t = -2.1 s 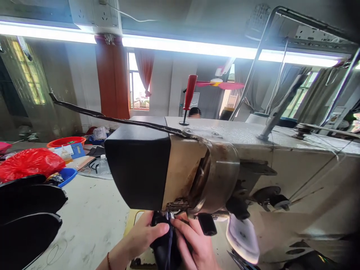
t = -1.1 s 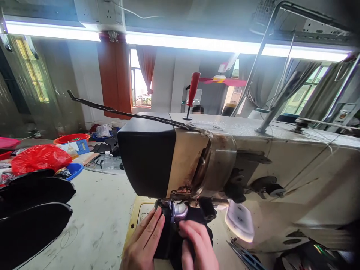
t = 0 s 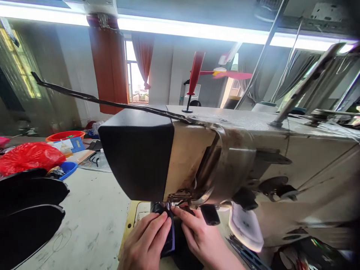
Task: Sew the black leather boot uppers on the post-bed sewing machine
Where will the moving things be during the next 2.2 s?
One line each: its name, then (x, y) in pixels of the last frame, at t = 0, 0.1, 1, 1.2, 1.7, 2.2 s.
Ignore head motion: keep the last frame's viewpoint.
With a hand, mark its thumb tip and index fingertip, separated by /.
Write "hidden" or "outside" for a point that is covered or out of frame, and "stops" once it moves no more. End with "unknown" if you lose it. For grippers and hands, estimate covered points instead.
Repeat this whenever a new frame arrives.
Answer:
black leather boot upper: (175, 238) (175, 241) (170, 229) (169, 229) (185, 239) (187, 241)
left hand: (151, 233)/(170, 219) (152, 234)/(170, 221) (160, 238)/(168, 238) (161, 231)/(168, 230) (162, 215)/(168, 219) (162, 213)/(169, 215)
right hand: (186, 220)/(171, 210) (186, 218)/(171, 209) (184, 231)/(174, 225) (182, 224)/(174, 218) (212, 209)/(210, 210) (211, 205)/(201, 221)

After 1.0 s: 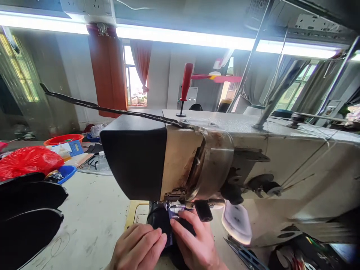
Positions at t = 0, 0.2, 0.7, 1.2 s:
black leather boot upper: (168, 229) (167, 229) (182, 238) (184, 240)
left hand: (158, 237)/(165, 238) (159, 231)/(165, 230) (160, 215)/(166, 219) (159, 214)/(166, 215)
right hand: (181, 231)/(171, 225) (180, 224)/(171, 218) (208, 208)/(206, 210) (207, 205)/(198, 221)

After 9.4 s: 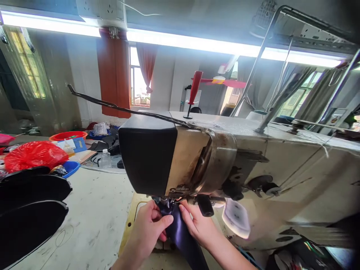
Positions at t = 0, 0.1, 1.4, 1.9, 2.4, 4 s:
black leather boot upper: (179, 231) (179, 232) (170, 235) (101, 193) (57, 166) (57, 166)
black leather boot upper: (29, 228) (29, 228) (29, 228) (29, 228) outside outside
left hand: (171, 215)/(166, 214) (172, 215)/(166, 213) (168, 203)/(163, 206) unknown

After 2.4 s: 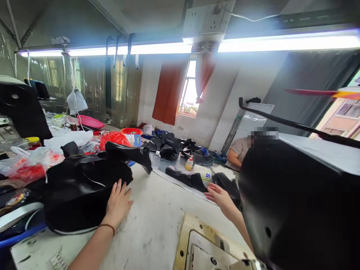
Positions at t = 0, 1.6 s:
black leather boot upper: (84, 204) outside
left hand: (135, 198)/(134, 189) outside
right hand: (208, 184)/(207, 183) outside

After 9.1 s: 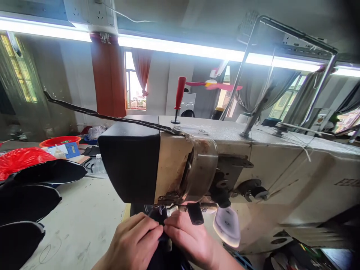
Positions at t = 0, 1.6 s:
left hand: (156, 230)/(165, 234) (156, 215)/(163, 219)
right hand: (172, 235)/(163, 230) (175, 223)/(166, 216)

